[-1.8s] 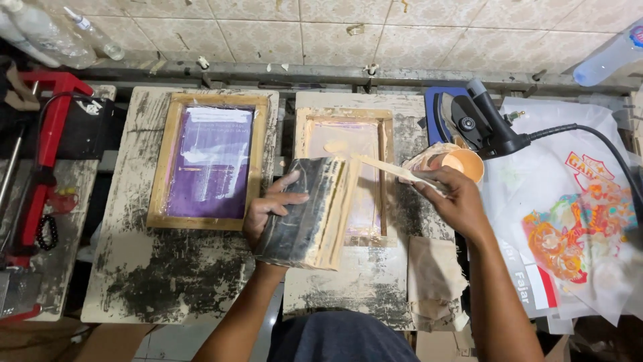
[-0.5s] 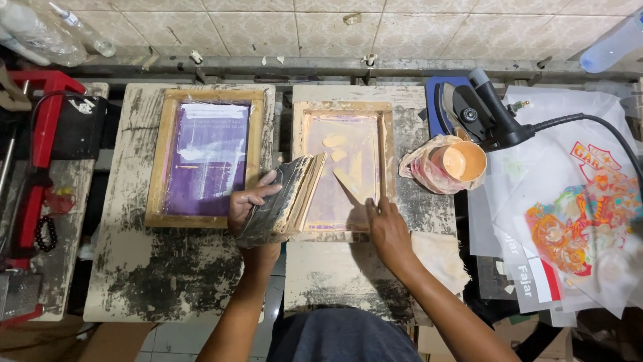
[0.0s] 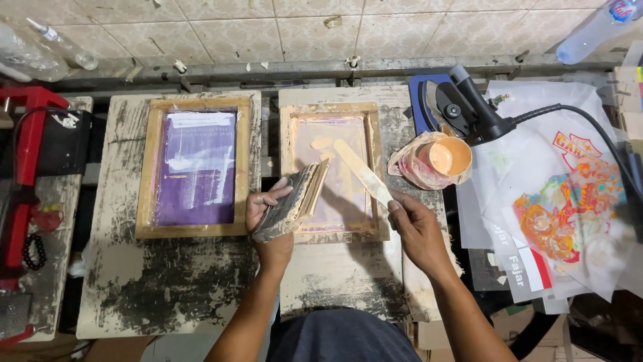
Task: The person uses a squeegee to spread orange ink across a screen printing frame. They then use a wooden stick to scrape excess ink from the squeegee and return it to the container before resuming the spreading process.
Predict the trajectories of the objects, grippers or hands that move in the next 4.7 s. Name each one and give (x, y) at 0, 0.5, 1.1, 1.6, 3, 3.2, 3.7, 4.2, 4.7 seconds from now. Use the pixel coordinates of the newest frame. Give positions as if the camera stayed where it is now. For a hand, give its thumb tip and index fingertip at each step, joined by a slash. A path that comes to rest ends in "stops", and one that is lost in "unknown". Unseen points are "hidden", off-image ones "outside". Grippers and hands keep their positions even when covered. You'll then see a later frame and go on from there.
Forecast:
ink-stained squeegee: (291, 201) (295, 198) (289, 199) (290, 199) (285, 204) (305, 200) (325, 204) (361, 169) (356, 139)
flat wooden stick: (366, 176) (358, 176) (342, 198) (347, 218) (428, 188) (459, 168) (453, 173) stops
left hand: (285, 199)/(270, 210) (301, 196)/(277, 206) (298, 194)/(275, 204) (284, 198)/(276, 200) (303, 201)/(275, 203) (316, 205)/(304, 206) (323, 201)/(320, 210) (320, 196)/(307, 198) (310, 203)/(296, 191)
right hand: (395, 204)/(383, 192) (386, 203)/(374, 192) (378, 227)/(363, 215) (385, 249)/(368, 242) (432, 218)/(430, 202) (467, 196)/(469, 187) (340, 267)/(335, 206) (359, 203)/(368, 180) (358, 152)/(362, 150)

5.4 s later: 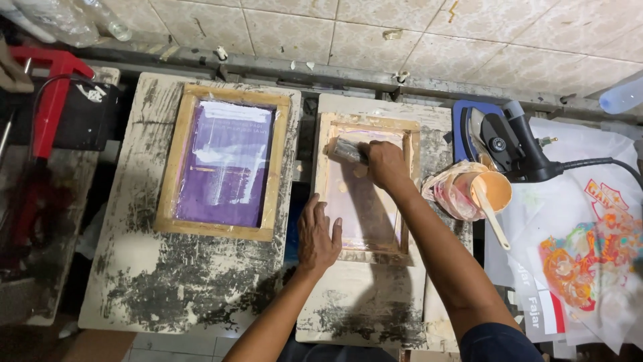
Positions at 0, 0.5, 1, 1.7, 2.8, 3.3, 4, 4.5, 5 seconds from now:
ink-stained squeegee: (354, 154) (363, 190) (363, 185) (365, 190) (363, 186) (363, 180) (367, 178) (365, 169) (366, 144)
right hand: (373, 167)/(365, 155) (376, 199)/(369, 193) (367, 191)/(363, 179) (373, 194)/(370, 191) (377, 192)/(372, 188) (367, 182)/(364, 175) (378, 186)/(374, 180) (368, 173)/(364, 168) (375, 154)/(374, 148)

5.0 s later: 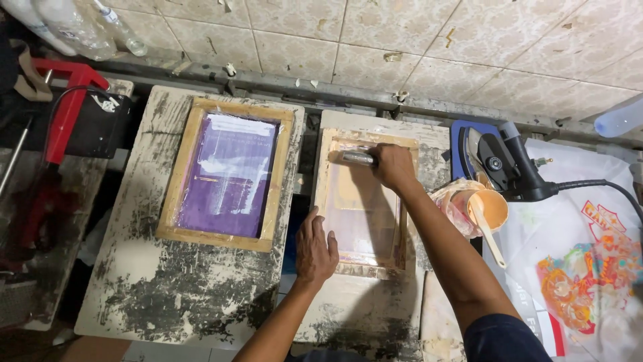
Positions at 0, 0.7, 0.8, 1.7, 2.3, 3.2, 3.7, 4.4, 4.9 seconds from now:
ink-stained squeegee: (366, 160) (365, 175) (363, 185) (364, 209) (364, 182) (366, 178) (367, 161) (372, 202) (363, 206)
left hand: (331, 234)/(326, 221) (330, 233)/(325, 220) (330, 233)/(325, 220) (332, 233)/(326, 220) (411, 270)/(416, 254) unknown
right hand: (374, 170)/(373, 164) (374, 185)/(370, 180) (367, 190)/(364, 185) (377, 217)/(371, 210) (380, 185)/(370, 178) (372, 183)/(367, 176) (378, 169)/(375, 165) (384, 219)/(382, 206) (369, 217)/(368, 205)

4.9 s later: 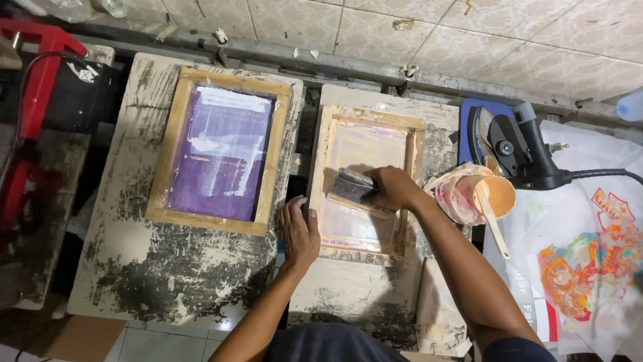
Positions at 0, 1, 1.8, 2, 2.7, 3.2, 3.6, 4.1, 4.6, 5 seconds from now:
ink-stained squeegee: (360, 191) (366, 166) (361, 184) (366, 161) (363, 149) (362, 159) (364, 166) (356, 187) (356, 185) (366, 138)
left hand: (307, 210)/(307, 200) (313, 211)/(310, 201) (314, 210)/(310, 202) (320, 209)/(310, 205) (318, 208)/(309, 204) stops
right hand: (366, 203)/(365, 190) (369, 171)/(367, 164) (375, 188)/(373, 184) (375, 167)/(369, 159) (373, 160)/(373, 155) (372, 161)/(365, 155) (375, 178)/(371, 167) (368, 197)/(365, 190) (362, 185)/(359, 182) (374, 151)/(371, 139)

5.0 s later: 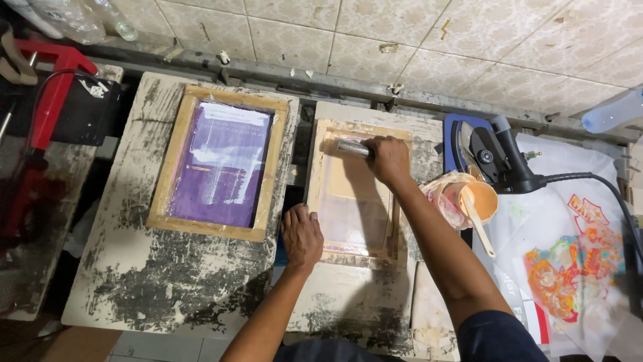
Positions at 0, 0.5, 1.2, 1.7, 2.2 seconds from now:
ink-stained squeegee: (360, 149) (355, 198) (359, 163) (351, 198) (354, 186)
right hand: (368, 161)/(365, 150) (368, 208)/(366, 201) (369, 173)/(365, 165) (364, 203)/(360, 199) (361, 189)/(355, 184)

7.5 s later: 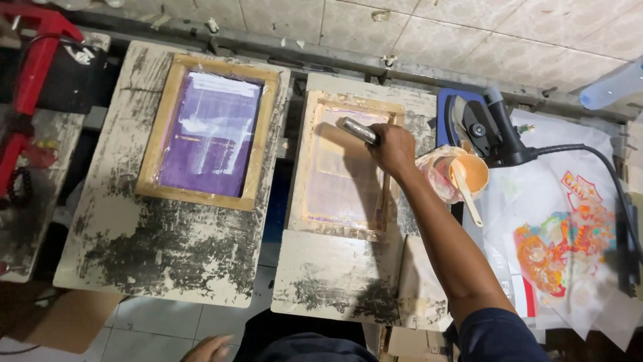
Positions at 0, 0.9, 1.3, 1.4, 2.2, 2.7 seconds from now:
ink-stained squeegee: (365, 134) (352, 155) (352, 170) (357, 144) (349, 145) (348, 122)
left hand: (246, 337)/(250, 327) (288, 279)/(295, 273) (312, 193)/(309, 180) (314, 189)/(308, 174) stops
right hand: (376, 143)/(369, 139) (362, 151)/(355, 146) (361, 173)/(358, 166) (365, 156)/(365, 151) (359, 157)/(356, 152) (360, 132)/(359, 127)

